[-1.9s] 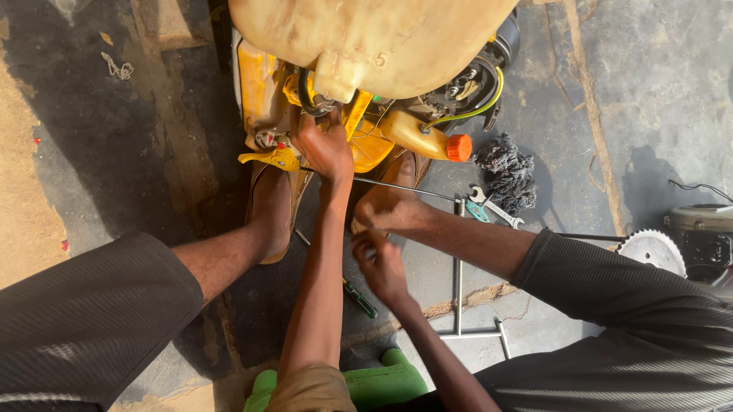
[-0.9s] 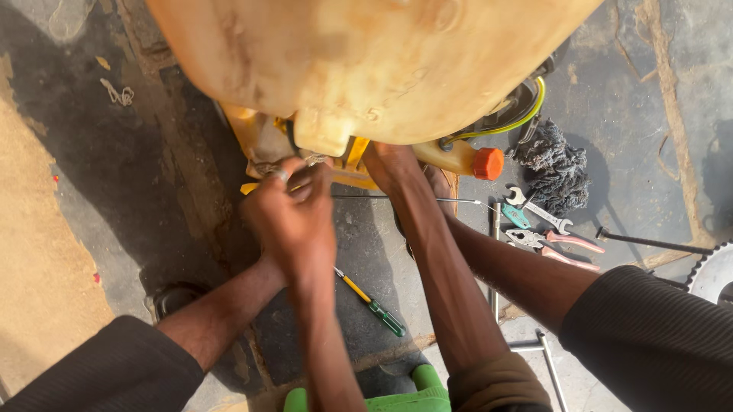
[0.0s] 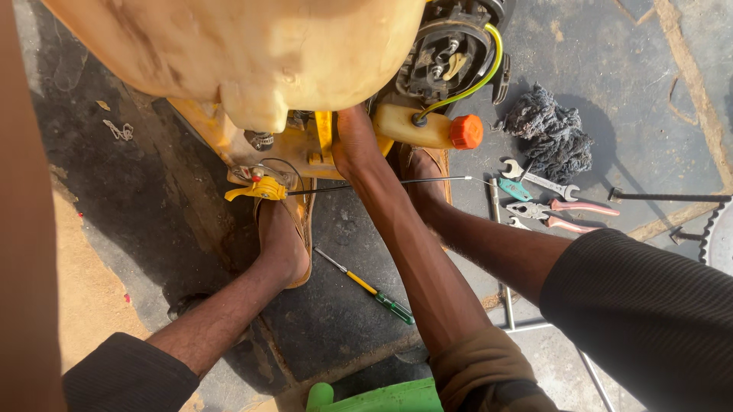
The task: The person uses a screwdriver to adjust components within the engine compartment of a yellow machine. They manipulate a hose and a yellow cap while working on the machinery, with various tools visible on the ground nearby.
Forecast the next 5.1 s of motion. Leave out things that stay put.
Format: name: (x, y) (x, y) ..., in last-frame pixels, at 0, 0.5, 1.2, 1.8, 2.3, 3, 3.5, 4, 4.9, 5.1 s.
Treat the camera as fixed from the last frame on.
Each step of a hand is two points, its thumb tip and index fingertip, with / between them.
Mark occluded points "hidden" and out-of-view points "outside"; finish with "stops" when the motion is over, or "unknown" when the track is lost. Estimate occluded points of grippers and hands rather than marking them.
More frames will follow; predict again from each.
yellow motorized backpack sprayer: (292, 74) (288, 70) (300, 65) (301, 62) (295, 54) (293, 50) (293, 38) (283, 41) (278, 39) (276, 38)
left hand: (280, 193)/(290, 186) (287, 183)/(297, 178) (316, 166)/(323, 163) (320, 169)/(327, 165) (327, 179)/(334, 177) (345, 189)/(340, 189) (344, 201)/(337, 201) (340, 209)/(337, 203) (349, 195)/(346, 189) (349, 194)/(346, 188)
right hand: (331, 86)/(321, 76) (352, 45)/(328, 58) (349, 27)/(330, 45) (355, 63)/(332, 70) (342, 47)/(321, 61) (332, 55)/(324, 62) (350, 59)/(340, 56) (334, 89)/(333, 67) (358, 60)/(347, 67) (357, 67)/(353, 62)

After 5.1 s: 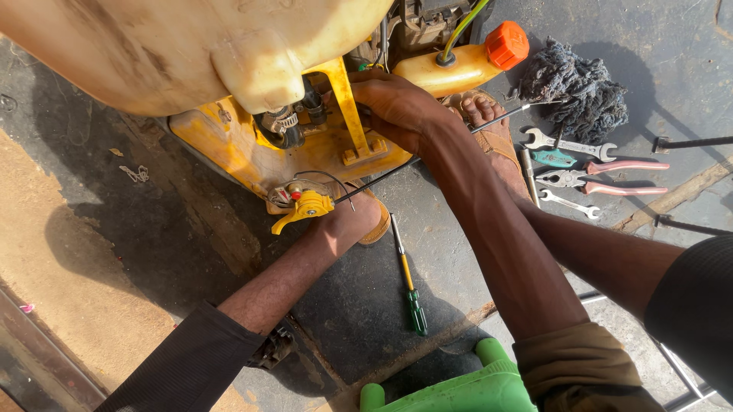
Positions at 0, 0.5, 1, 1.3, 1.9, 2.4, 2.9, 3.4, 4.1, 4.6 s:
yellow motorized backpack sprayer: (258, 74) (254, 77) (257, 73) (257, 74) (257, 69) (257, 66) (256, 68) (246, 63) (232, 58) (235, 60)
right hand: (335, 91)/(335, 83) (326, 112)/(315, 91) (323, 83)/(312, 90) (314, 56)/(306, 80) (316, 53)/(304, 85) (310, 51)/(307, 73) (308, 43)/(303, 58) (308, 60)/(292, 52) (293, 81)/(285, 51) (292, 73)/(283, 49)

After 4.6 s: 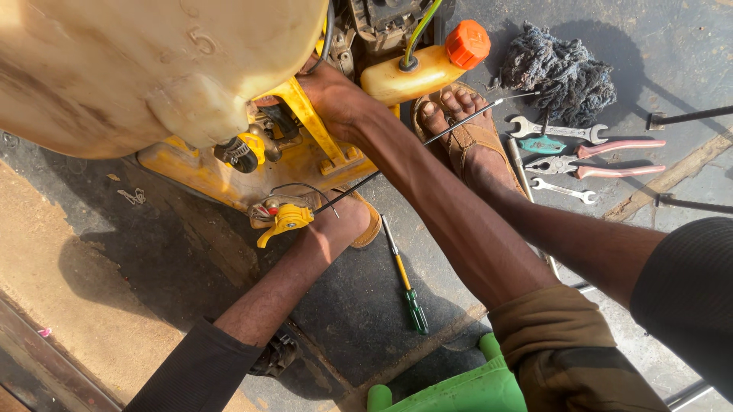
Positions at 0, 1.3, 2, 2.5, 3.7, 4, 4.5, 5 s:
yellow motorized backpack sprayer: (212, 89) (198, 87) (208, 76) (236, 81) (277, 121) (277, 121) (261, 105) (253, 104)
green and yellow screwdriver: (404, 276) (404, 276) (404, 276) (404, 276) (488, 167) (443, 90) (410, 60) (402, 62)
left hand: (354, 212)/(352, 205) (356, 210)/(354, 203) (359, 209)/(358, 201) (363, 220)/(362, 211) (148, 135)/(98, 114) (331, 161)/(296, 142) (336, 111)/(323, 114) (334, 93)/(324, 94)
right hand: (262, 95)/(254, 74) (253, 89)/(247, 74) (321, 105)/(312, 117) (409, 181)/(410, 177) (549, 197)/(521, 170) (499, 115)/(486, 91) (443, 82)/(430, 53) (435, 88)/(425, 47)

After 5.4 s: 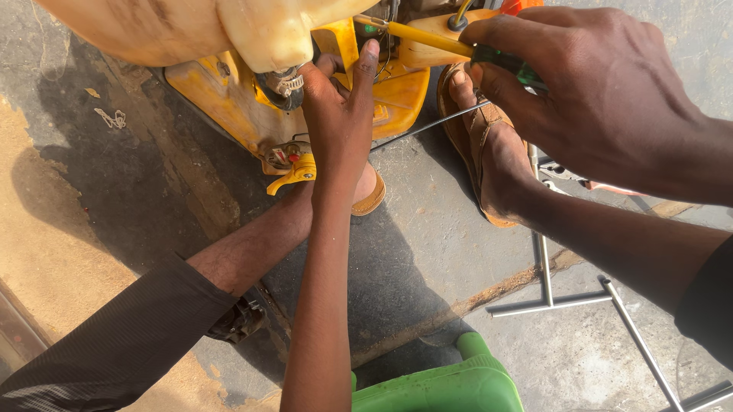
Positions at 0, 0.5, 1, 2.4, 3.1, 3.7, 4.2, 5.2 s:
green and yellow screwdriver: (452, 46) (452, 44) (457, 38) (447, 29) (449, 38) (465, 41) (457, 35) (458, 24)
left hand: (373, 50)/(359, 59) (376, 51)/(359, 57) (374, 55)/(358, 67) (373, 55)/(361, 70) (373, 55)/(361, 71) (377, 54)/(353, 74) stops
right hand: (483, 75)/(481, 35) (479, 72)/(475, 30) (488, 64)/(492, 35) (466, 38)/(460, 15) (472, 75)/(501, 37) (504, 67)/(514, 37) (487, 63)/(500, 37) (494, 53)/(497, 22)

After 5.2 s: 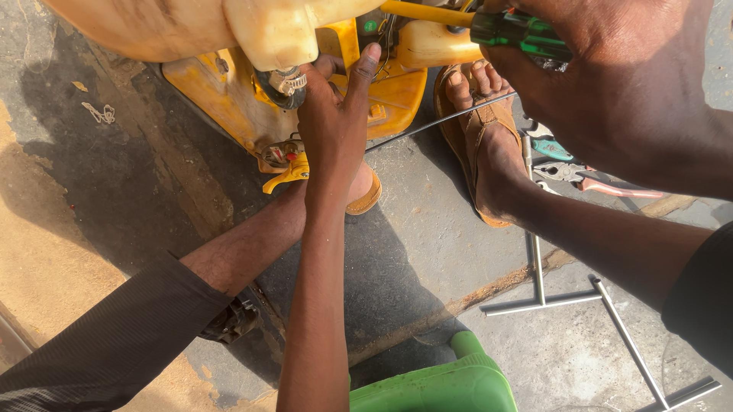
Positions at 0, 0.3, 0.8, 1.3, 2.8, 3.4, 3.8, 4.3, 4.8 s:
yellow motorized backpack sprayer: (284, 51) (284, 52) (281, 50) (281, 51) (285, 55) (284, 60) (293, 60) (298, 60) (318, 25)
green and yellow screwdriver: (464, 19) (469, 28) (466, 22) (463, 24) (448, 21) (457, 39) (454, 16) hidden hidden
left hand: (375, 53)/(353, 70) (376, 51)/(356, 71) (372, 52)/(352, 73) (373, 53)/(358, 78) (370, 56)/(351, 70) (368, 59)/(353, 87) (365, 59)/(351, 82) (358, 64)/(340, 75) outside
right hand: (498, 50)/(502, 18) (508, 54)/(516, 37) (506, 53)/(508, 28) (505, 53)/(505, 27) (472, 55)/(482, 6) (474, 81)/(483, 25) (480, 84)/(469, 43) (426, 155)/(415, 130) (400, 136)/(395, 109)

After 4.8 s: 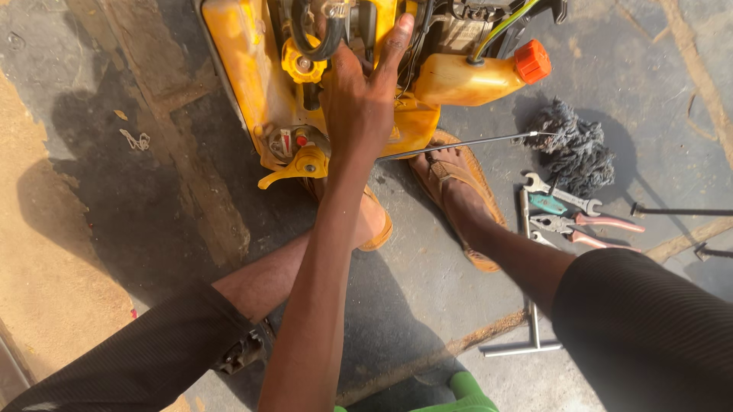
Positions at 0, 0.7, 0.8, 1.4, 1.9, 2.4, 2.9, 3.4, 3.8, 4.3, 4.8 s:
yellow motorized backpack sprayer: (355, 57) (368, 4) (363, 0) (358, 4) (354, 3) (357, 4) (352, 3) (352, 1) (348, 3) (348, 7) (342, 7)
green and yellow screwdriver: hidden (573, 61) (556, 46) outside outside outside outside outside outside outside outside
left hand: (403, 30)/(341, 11) outside outside outside outside outside outside outside outside outside outside
right hand: (414, 162)/(410, 138) (593, 101)/(605, 52) (573, 86)/(581, 45) (531, 27)/outside (531, 23)/outside (528, 12)/outside (532, 10)/outside (523, 14)/outside (515, 10)/outside outside (509, 11)/outside

